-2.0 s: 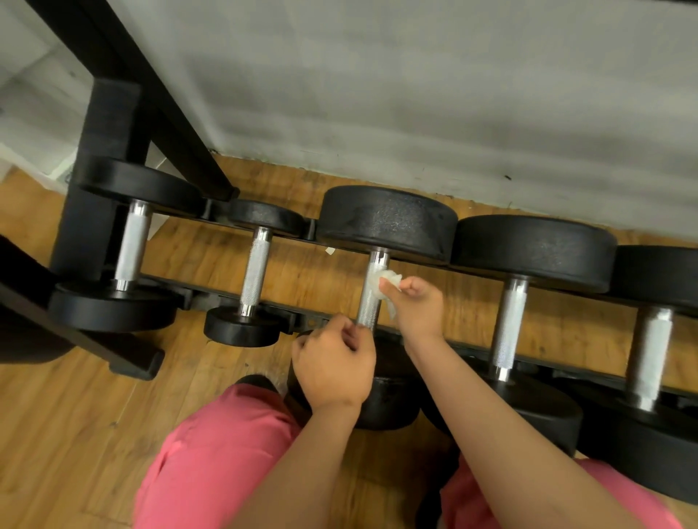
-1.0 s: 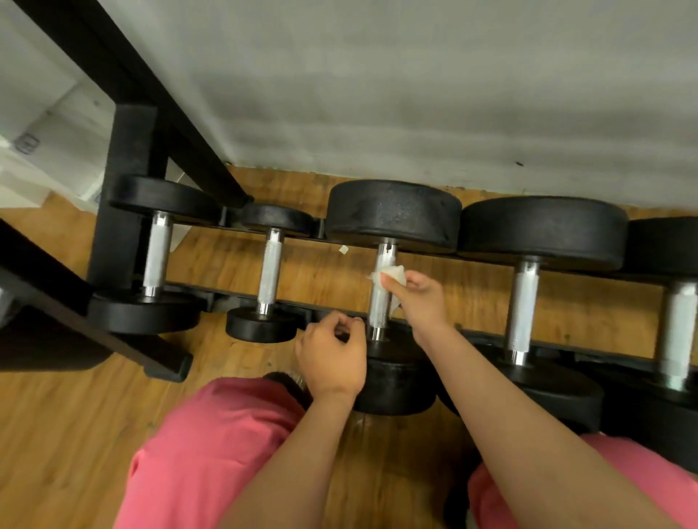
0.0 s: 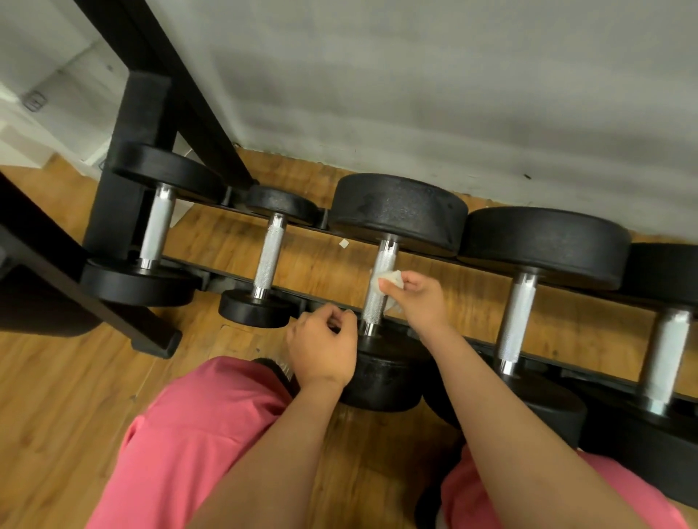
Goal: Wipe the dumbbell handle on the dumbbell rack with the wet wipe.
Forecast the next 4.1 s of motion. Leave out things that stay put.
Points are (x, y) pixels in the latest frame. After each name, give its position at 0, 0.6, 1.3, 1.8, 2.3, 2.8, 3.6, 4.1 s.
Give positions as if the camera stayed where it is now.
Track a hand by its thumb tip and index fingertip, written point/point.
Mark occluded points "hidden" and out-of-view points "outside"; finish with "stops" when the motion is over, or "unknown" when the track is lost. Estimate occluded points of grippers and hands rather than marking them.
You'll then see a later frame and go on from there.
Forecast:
white wet wipe: (390, 282) (393, 289) (388, 294) (389, 299) (384, 308) (379, 323) (398, 269) (395, 278)
right hand: (378, 281)/(380, 281) (382, 290)/(384, 293) (372, 296)/(375, 293) (376, 297)/(384, 311) (366, 317)/(381, 322) (369, 331)/(381, 323) (381, 277)/(395, 275) (379, 285)/(391, 280)

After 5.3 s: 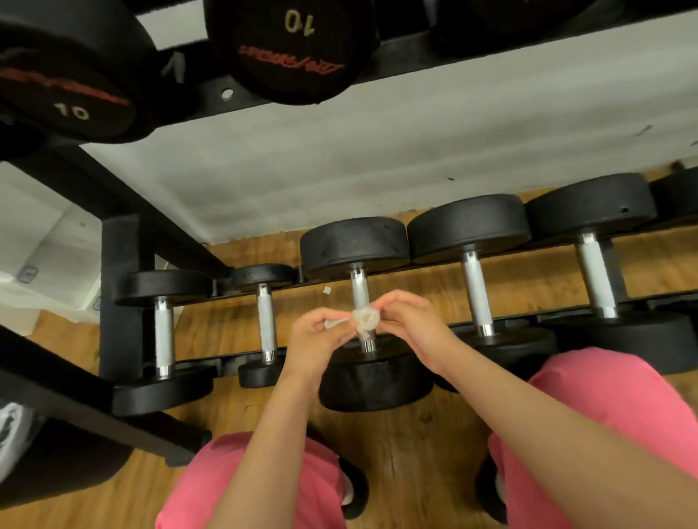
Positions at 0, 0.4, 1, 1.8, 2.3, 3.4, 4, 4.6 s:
white wet wipe: (365, 319) (336, 282) (359, 279) (352, 277) (356, 274) (356, 281) (352, 281) (361, 282)
left hand: (353, 322)/(354, 318) (333, 284)/(328, 281) (351, 280)/(345, 274) (363, 270)/(345, 276) (358, 278)/(354, 274) (362, 282)/(355, 282) (367, 282)/(354, 278) (340, 274)/(350, 280)
right hand: (378, 305)/(370, 306) (374, 324)/(375, 331) (375, 325)/(373, 336) (378, 325)/(376, 339) (379, 325)/(377, 339) (381, 329)/(378, 345) stops

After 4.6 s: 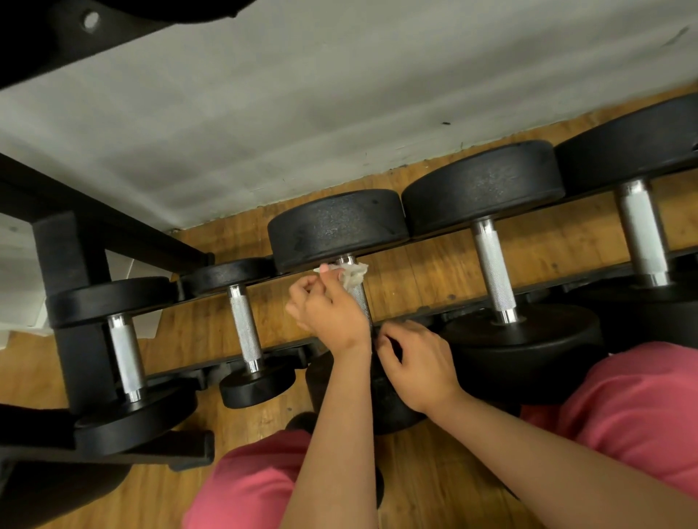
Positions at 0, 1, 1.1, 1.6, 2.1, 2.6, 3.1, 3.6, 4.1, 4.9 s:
white wet wipe: (350, 274) (349, 279) (345, 280) (351, 291) (357, 301) (357, 321) (359, 334) (358, 336) (356, 324) (346, 265)
left hand: (323, 267)/(337, 272) (354, 272)/(350, 271) (346, 271)/(348, 279) (351, 286)/(349, 294) (362, 299)/(352, 311) (367, 330)/(355, 342) (372, 349)/(350, 349) (375, 352)/(351, 354) (368, 335)/(350, 344) (353, 263)/(341, 270)

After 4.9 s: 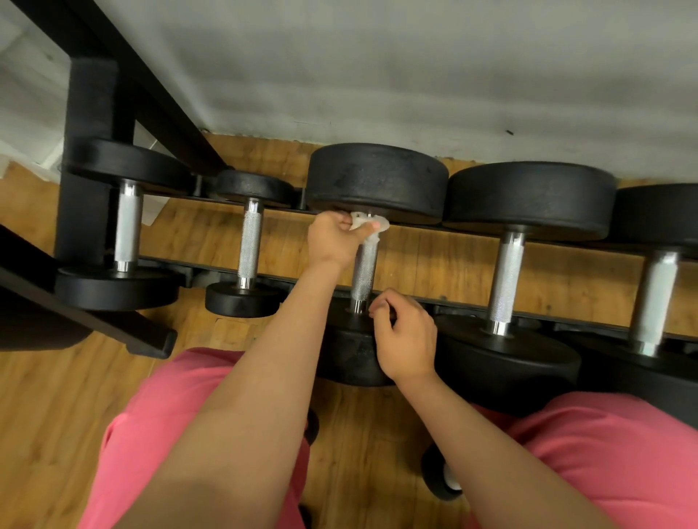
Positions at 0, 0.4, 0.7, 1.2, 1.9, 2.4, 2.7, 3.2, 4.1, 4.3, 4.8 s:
white wet wipe: (370, 224) (359, 279) (358, 290) (415, 304) (478, 379) (498, 369) (514, 362) (638, 195) (620, 182) (611, 248) (529, 249)
left hand: (377, 223)/(363, 226) (370, 292)/(350, 292) (370, 305)/(346, 298) (430, 307)/(416, 318) (402, 326)/(396, 320) (401, 314)/(393, 315) (415, 307)/(406, 284) (529, 303)/(519, 316) (530, 306)/(524, 323) stops
right hand: (384, 302)/(371, 313) (386, 302)/(371, 314) (387, 299)/(373, 307) (402, 313)/(406, 299) (474, 401)/(473, 375) (498, 388)/(493, 376) (520, 379)/(516, 376) (650, 203)/(647, 180) (621, 202)/(614, 184) (611, 247)/(611, 237) (526, 259)/(530, 242)

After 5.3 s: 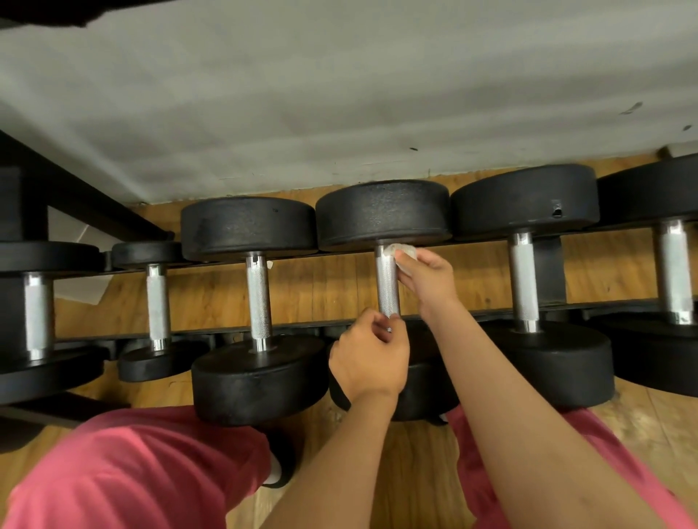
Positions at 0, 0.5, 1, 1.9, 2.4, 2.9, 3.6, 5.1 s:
white wet wipe: (400, 253) (396, 252) (389, 255) (398, 260) (402, 264) (401, 271) (404, 289) (404, 329)
left hand: (396, 311)/(395, 331) (396, 312)/(396, 332) (397, 312)/(397, 333) (396, 313)/(395, 335) (396, 314)/(396, 334) (396, 315)/(397, 335) (395, 313)/(395, 335) (369, 325)/(375, 332)
right hand: (394, 256)/(395, 252) (391, 252)/(392, 254) (388, 251)/(392, 250) (392, 263)/(388, 263) (399, 266)/(398, 278) (399, 275)/(400, 287) (398, 291)/(395, 293) (391, 342)/(408, 342)

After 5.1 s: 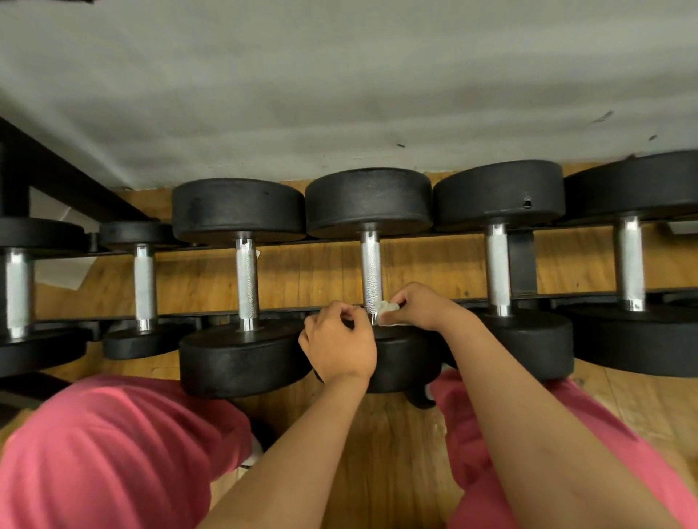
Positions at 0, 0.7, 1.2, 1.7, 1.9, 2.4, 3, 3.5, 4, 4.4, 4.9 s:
white wet wipe: (386, 311) (381, 270) (377, 263) (361, 304) (350, 305) (343, 326) (350, 308) (371, 314) stops
left hand: (353, 306)/(358, 313) (358, 306)/(367, 318) (357, 306)/(365, 320) (346, 311)/(358, 317) (321, 306)/(321, 281) (339, 325)/(338, 318) (348, 303)/(342, 305) (373, 317)/(364, 311) (369, 317)/(358, 307) (380, 321)/(363, 303) (375, 315)/(361, 302)
right hand: (373, 324)/(390, 323) (365, 269)/(376, 268) (363, 267)/(381, 261) (353, 312)/(360, 320) (350, 312)/(344, 309) (362, 323)/(354, 315) (415, 300)/(402, 310) (418, 300)/(398, 311) stops

